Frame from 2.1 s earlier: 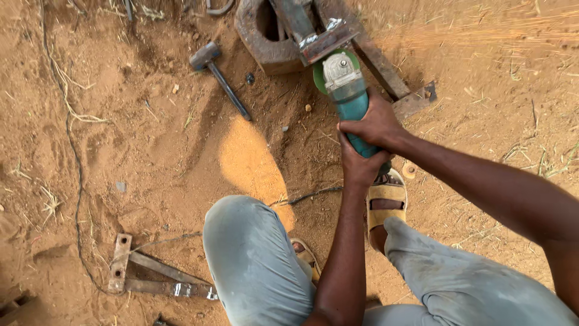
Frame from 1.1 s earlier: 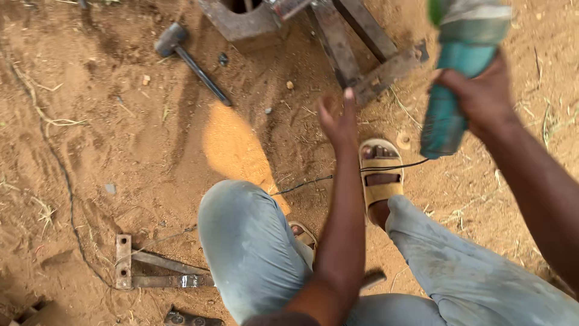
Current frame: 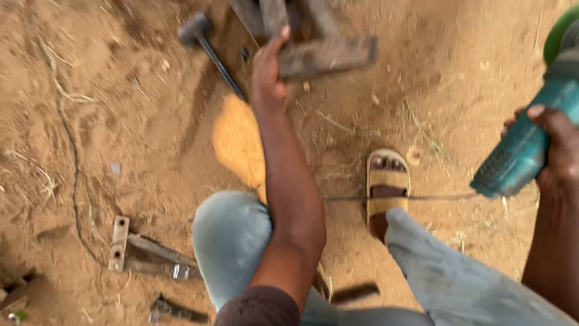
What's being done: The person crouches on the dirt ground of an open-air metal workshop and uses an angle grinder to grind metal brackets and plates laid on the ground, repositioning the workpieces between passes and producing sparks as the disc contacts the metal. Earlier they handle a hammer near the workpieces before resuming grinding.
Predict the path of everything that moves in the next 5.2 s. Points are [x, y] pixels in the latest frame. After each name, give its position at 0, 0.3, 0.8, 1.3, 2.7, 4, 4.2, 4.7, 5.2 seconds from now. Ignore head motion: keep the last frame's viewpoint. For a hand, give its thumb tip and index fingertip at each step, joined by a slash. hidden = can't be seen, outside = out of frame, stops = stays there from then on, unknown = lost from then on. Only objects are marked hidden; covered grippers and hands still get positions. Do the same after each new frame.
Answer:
teal angle grinder with green disc: [554, 101] [536, 92] [508, 71] [461, 60] [386, 78] [289, 8] [291, 8] [287, 13] [287, 25]
welded triangular steel bracket: [303, 27] [280, 38] [280, 30] [276, 28] outside stops
left hand: [286, 35]/[280, 42] [265, 47]/[252, 53] [246, 20]/[240, 35] [244, 53]/[241, 70] [326, 143]/[310, 136] [311, 73]/[272, 38] [313, 73]/[273, 41] [310, 80]/[271, 47] [304, 86]/[265, 45]
right hand: [534, 118]/[524, 114] [515, 107]/[513, 101] [478, 95]/[494, 68] [436, 85]/[454, 50] [375, 117]/[383, 64] [244, 9]/outside [249, 12]/[284, 3] [246, 14]/[281, 3] [255, 31]/[291, 24]

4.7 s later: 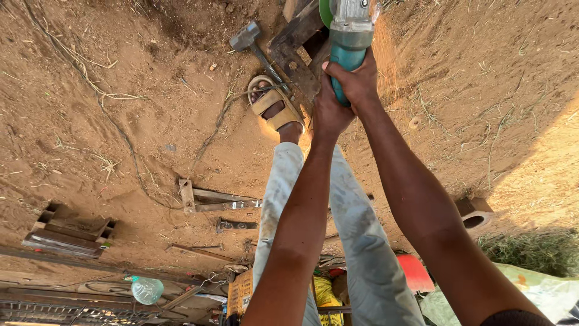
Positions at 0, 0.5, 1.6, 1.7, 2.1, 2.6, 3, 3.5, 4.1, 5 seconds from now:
teal angle grinder with green disc: [349, 45] [346, 51] [350, 29] [350, 31] [352, 39] [360, 49] [358, 43] [356, 38] stops
left hand: [362, 99]/[328, 64] [358, 104]/[324, 63] [360, 96]/[330, 50] [359, 97]/[332, 53] [359, 102]/[333, 57] [361, 111]/[335, 57] [359, 107]/[334, 56] [358, 105]/[332, 50] [360, 102]/[335, 52] [359, 102]/[337, 54]
right hand: [323, 60]/[345, 37] [325, 66]/[347, 46] [328, 52]/[349, 28] [328, 53]/[350, 29] [331, 59]/[353, 34] [335, 65]/[355, 45] [333, 62]/[351, 42] [332, 58]/[351, 39] stops

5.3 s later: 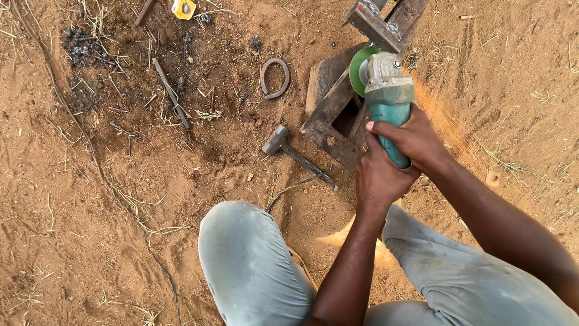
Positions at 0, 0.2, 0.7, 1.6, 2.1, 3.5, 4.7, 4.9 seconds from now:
teal angle grinder with green disc: [389, 102] [391, 104] [400, 110] [402, 109] [400, 107] stops
left hand: [419, 166]/[371, 128] [421, 167]/[374, 128] [426, 173]/[381, 132] [432, 170]/[380, 124] [429, 168]/[382, 127] [426, 167]/[377, 125] stops
right hand: [371, 126]/[381, 108] [372, 127]/[381, 110] [382, 131]/[391, 114] [385, 131]/[393, 115] [382, 129]/[391, 111] [380, 126]/[392, 110] stops

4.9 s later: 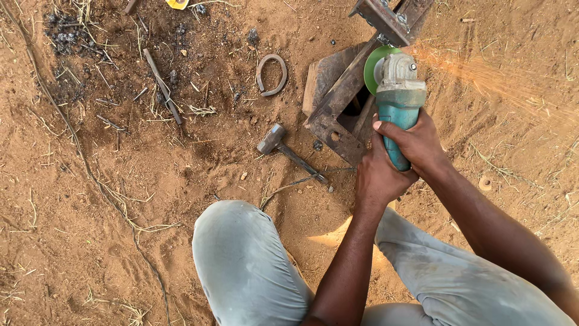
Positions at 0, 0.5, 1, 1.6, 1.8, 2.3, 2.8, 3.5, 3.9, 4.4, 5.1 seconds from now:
teal angle grinder with green disc: [399, 106] [397, 104] [392, 103] [382, 90] [381, 87] [383, 85] [385, 88] [389, 88] [390, 88] [391, 89] [410, 104]
left hand: [420, 170]/[375, 122] [420, 169]/[373, 121] [420, 165]/[368, 119] [417, 155]/[363, 111] [415, 153]/[362, 108] [414, 153]/[363, 110] [414, 156]/[363, 109] [416, 157]/[365, 107] [416, 157]/[366, 108] [418, 157]/[372, 112] [428, 171]/[387, 123]
right hand: [378, 125]/[389, 110] [376, 123]/[387, 108] [371, 125]/[385, 105] [363, 115]/[376, 94] [362, 113]/[373, 93] [361, 112]/[374, 92] [364, 112]/[376, 93] [368, 112]/[381, 92] [369, 111]/[381, 92] [370, 112]/[381, 93] [389, 122]/[397, 108]

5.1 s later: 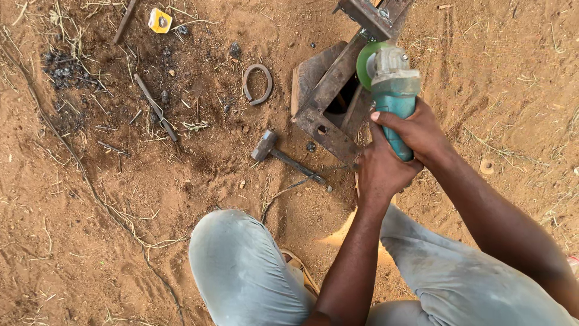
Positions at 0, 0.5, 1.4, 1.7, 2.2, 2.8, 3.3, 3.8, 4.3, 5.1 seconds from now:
teal angle grinder with green disc: [394, 95] [384, 91] [409, 106] [439, 106] [445, 114] [462, 125] [431, 113] [397, 97] [395, 94] [391, 92]
welded triangular steel bracket: [347, 60] [347, 60] [347, 60] [347, 60] [352, 74] [325, 83] [324, 82] [318, 84] stops
left hand: [421, 160]/[375, 117] [414, 155]/[362, 108] [431, 169]/[385, 115] [410, 162]/[376, 138] [330, 125]/[310, 137] [264, 128]/[252, 126] [258, 126]/[245, 120] stops
right hand: [375, 116]/[384, 100] [367, 112]/[374, 96] [391, 125]/[400, 107] [421, 123]/[428, 102] [428, 129]/[437, 108] [443, 141]/[450, 117] [410, 129]/[434, 103] [381, 115]/[409, 93] [379, 113]/[406, 89] [377, 111]/[404, 89]

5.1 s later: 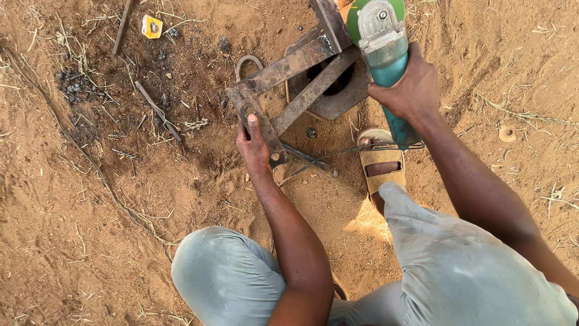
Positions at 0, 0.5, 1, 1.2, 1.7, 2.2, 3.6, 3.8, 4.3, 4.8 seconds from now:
teal angle grinder with green disc: [387, 63] [432, 96] [481, 131] [482, 132] [484, 130] [486, 140] [477, 117] [464, 111] [440, 102] [382, 50]
welded triangular steel bracket: [308, 63] [303, 59] [263, 44] [273, 43] [266, 46] [262, 48] [261, 41] [249, 54] stops
left hand: [255, 117]/[244, 112] [214, 95]/[213, 96] [199, 47]/[207, 79] [203, 54]/[210, 85] [203, 58]/[210, 89] [204, 56]/[214, 90] [222, 90]/[197, 66] [240, 93]/[195, 69] [532, 208]/[410, 140] [458, 106]/[372, 73]
right hand: [375, 85]/[401, 58] [409, 110]/[441, 86] [455, 139]/[485, 118] [455, 142]/[484, 122] [457, 141]/[487, 122] [460, 149]/[490, 132] [453, 133]/[477, 111] [443, 129]/[468, 104] [415, 124]/[444, 98] [362, 72]/[378, 66]

